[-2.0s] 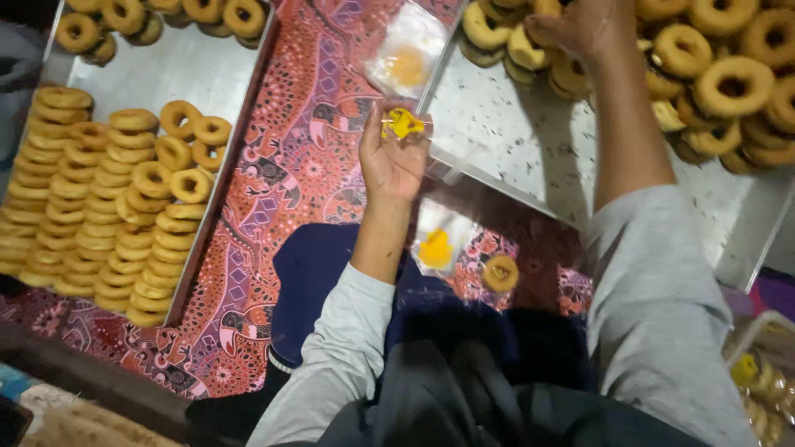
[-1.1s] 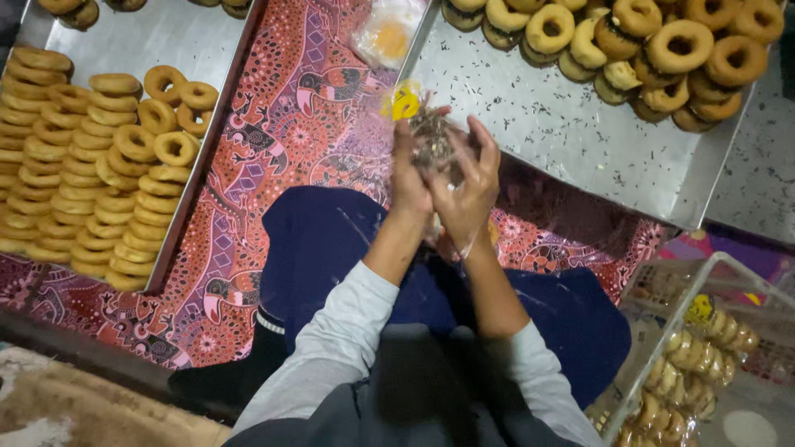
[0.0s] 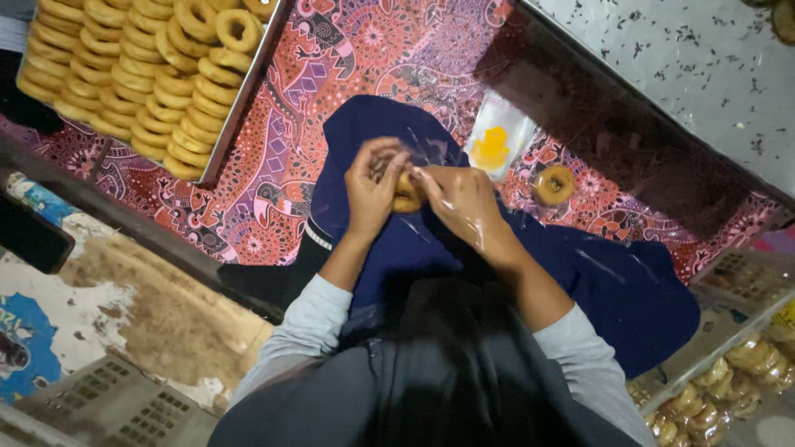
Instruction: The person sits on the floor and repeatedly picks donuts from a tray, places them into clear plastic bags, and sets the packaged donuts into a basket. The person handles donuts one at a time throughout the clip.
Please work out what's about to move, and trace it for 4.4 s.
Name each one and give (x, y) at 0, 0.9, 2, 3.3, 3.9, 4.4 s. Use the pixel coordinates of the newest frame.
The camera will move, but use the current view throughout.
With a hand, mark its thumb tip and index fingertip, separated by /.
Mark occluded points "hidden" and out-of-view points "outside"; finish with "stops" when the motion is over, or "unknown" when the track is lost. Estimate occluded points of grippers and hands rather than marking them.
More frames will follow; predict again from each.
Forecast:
chocolate sprinkle donut: (406, 191) (411, 190) (562, 184) hidden outside outside
clear bag with yellow logo: (409, 181) (410, 187) (557, 184) hidden (751, 331) (751, 331)
left hand: (400, 154)/(396, 143) (377, 150)/(387, 137) (565, 185)/(549, 168) (501, 101)/(503, 100) (492, 107)/(507, 89) (515, 108)/(518, 101)
right hand: (415, 171)/(419, 175) (430, 180)/(423, 167) (580, 186)/(578, 183) (778, 287)/(771, 287) (561, 121)/(558, 116) (543, 93)/(560, 89)

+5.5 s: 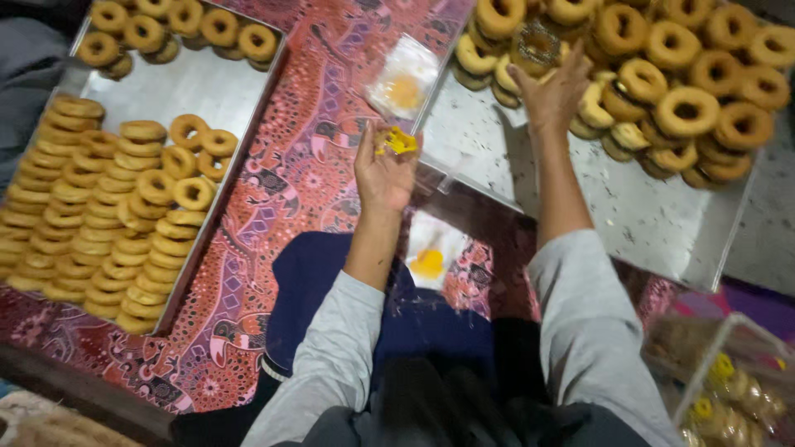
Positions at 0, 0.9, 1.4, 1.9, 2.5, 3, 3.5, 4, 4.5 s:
chocolate sprinkle donut: (537, 47) (432, 181) (345, 313) (353, 290) (362, 286) (445, 268) (479, 295) stops
clear bag with yellow logo: (397, 142) (424, 172) (347, 304) (355, 285) (361, 285) (445, 268) (479, 295) stops
clear bag with yellow logo: hidden hidden hidden hidden hidden hidden (462, 247) (496, 218) (382, 149)
left hand: (367, 131)/(380, 128) (452, 234)/(407, 180) (335, 276)/(343, 274) (341, 288)/(345, 277) (337, 280)/(343, 282) (428, 270)/(423, 266) (456, 243)/(458, 229) (484, 261)/(483, 247) (352, 148)/(356, 138)
right hand: (516, 67)/(578, 45) (428, 197)/(443, 151) (353, 292)/(361, 292) (393, 250)/(390, 235) (387, 269)/(375, 270) (454, 258)/(458, 248) (475, 233)/(483, 226) (486, 251)/(492, 224) unknown

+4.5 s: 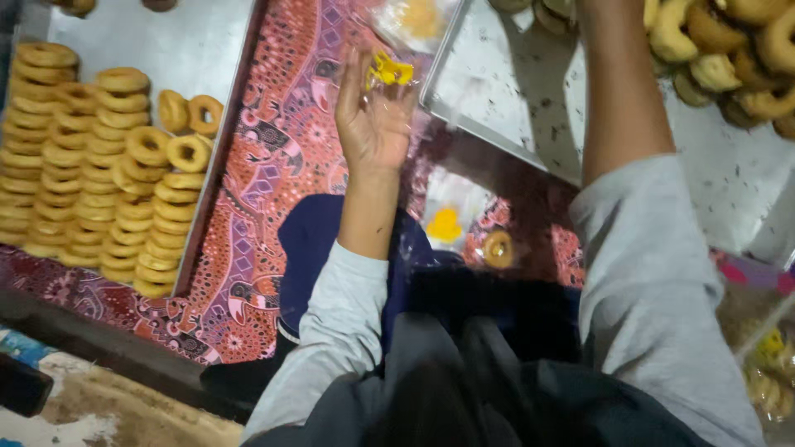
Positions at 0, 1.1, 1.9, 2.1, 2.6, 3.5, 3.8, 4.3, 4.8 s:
chocolate sprinkle donut: hidden (402, 150) (369, 244) (362, 262) (356, 216) (357, 270) (340, 231) (508, 225) hidden
clear bag with yellow logo: (391, 72) (401, 138) (363, 268) (364, 258) (352, 208) (355, 267) (340, 231) (506, 224) hidden
left hand: (353, 71)/(358, 58) (439, 214)/(411, 164) (366, 246)/(371, 237) (349, 248)/(351, 234) (362, 246)/(347, 221) (333, 247)/(335, 239) (317, 253)/(323, 255) (474, 197)/(471, 182) (480, 198)/(477, 180)

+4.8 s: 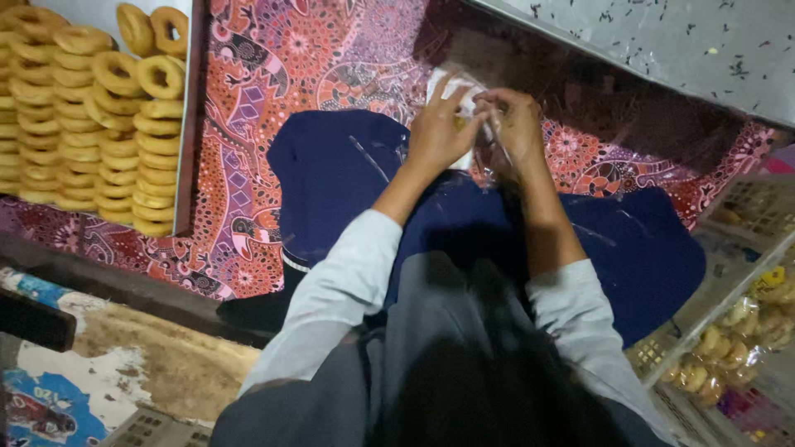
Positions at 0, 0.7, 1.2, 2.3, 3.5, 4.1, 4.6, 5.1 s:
chocolate sprinkle donut: hidden hidden outside (352, 216) (378, 212) (449, 170) (486, 168) (523, 166)
clear bag with yellow logo: (470, 118) (374, 39) outside (349, 205) (377, 206) (449, 170) (486, 168) (523, 166)
left hand: (468, 116)/(463, 95) (358, 29)/outside outside (327, 179)/(339, 174) (336, 189)/(349, 189) (421, 167)/(417, 164) (454, 119)/(458, 108) (441, 95)/(435, 75)
right hand: (480, 102)/(487, 90) (413, 77)/(403, 66) outside (354, 185)/(358, 174) (388, 173)/(378, 177) (457, 158)/(468, 141) (505, 114)/(527, 93) (454, 123)/(454, 94)

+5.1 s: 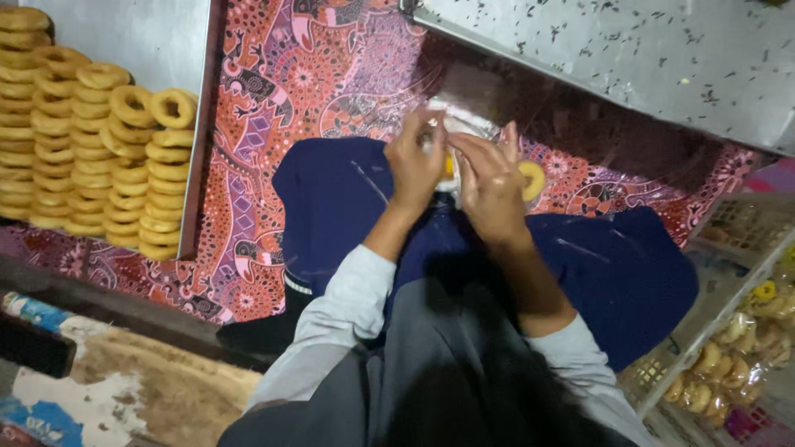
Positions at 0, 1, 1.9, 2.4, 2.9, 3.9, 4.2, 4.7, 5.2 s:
chocolate sprinkle donut: hidden hidden (431, 135) (360, 270) (339, 291) (356, 261) (346, 247) (408, 230) (540, 188)
clear bag with yellow logo: (443, 151) (377, 63) (413, 120) (364, 259) (342, 271) (353, 250) (347, 241) (408, 228) (538, 186)
left hand: (444, 121)/(439, 104) (337, 59)/(366, 50) (425, 161)/(400, 146) (353, 242)/(355, 237) (332, 233)/(336, 230) (301, 233)/(324, 220) (325, 239)/(336, 235) (389, 231)/(386, 234) (533, 174)/(513, 158)

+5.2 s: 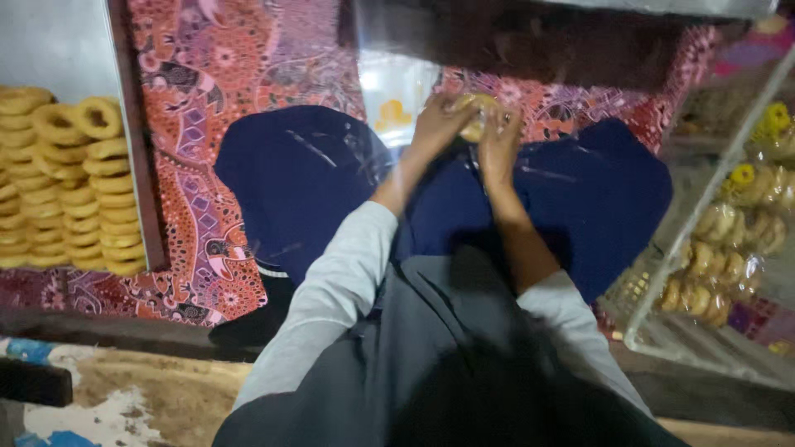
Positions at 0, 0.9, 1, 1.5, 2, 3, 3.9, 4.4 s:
chocolate sprinkle donut: (477, 117) (734, 243) (705, 226) (722, 218) stops
clear bag with yellow logo: (477, 117) (734, 244) (702, 226) (714, 213) stops
clear bag with yellow logo: hidden hidden hidden hidden hidden (388, 92) (416, 94) (380, 104)
left hand: (473, 107)/(452, 96) (508, 155)/(522, 110) (484, 141)/(495, 81) (471, 123)/(466, 87) (477, 118)/(466, 92) (393, 101)/(382, 89) (408, 84)/(399, 62) (368, 88)/(366, 87)
right hand: (491, 110)/(501, 107) (756, 234)/(730, 213) (720, 219)/(717, 211) (516, 115)/(542, 87) (498, 111)/(493, 86) (711, 222)/(741, 211) (418, 68)/(418, 65) (397, 91)/(393, 84)

